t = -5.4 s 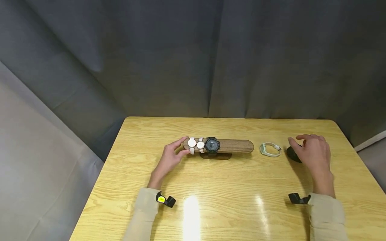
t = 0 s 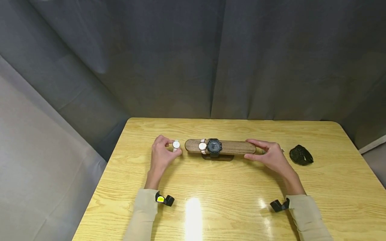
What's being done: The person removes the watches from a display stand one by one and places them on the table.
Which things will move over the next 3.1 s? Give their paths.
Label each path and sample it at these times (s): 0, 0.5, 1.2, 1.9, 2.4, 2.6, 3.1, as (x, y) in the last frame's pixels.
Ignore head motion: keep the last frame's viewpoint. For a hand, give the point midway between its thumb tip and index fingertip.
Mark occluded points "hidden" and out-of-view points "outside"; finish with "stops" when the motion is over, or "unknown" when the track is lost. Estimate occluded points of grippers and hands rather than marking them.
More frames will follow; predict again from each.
left hand: (183, 146) (183, 149) (181, 149) (181, 150) (184, 145) (186, 142) (193, 143)

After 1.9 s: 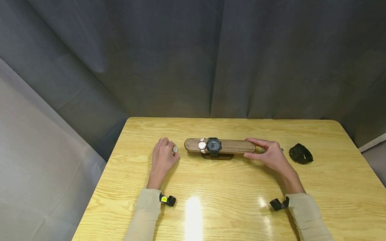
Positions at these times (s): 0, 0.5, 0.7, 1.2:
left hand: (181, 150) (184, 144) (185, 142) (193, 142)

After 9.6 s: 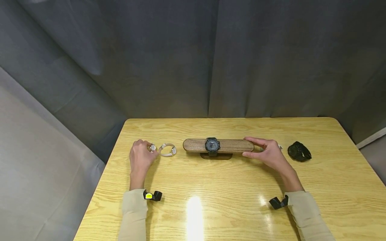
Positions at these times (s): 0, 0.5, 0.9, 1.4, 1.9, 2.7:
left hand: (160, 148) (160, 149) (159, 148) (160, 145) (178, 138) (201, 143)

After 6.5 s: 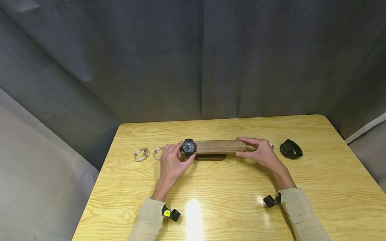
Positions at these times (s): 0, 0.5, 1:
black sports watch with gray dial: (189, 147) (184, 147) (179, 147)
left hand: (195, 148) (190, 148) (185, 147)

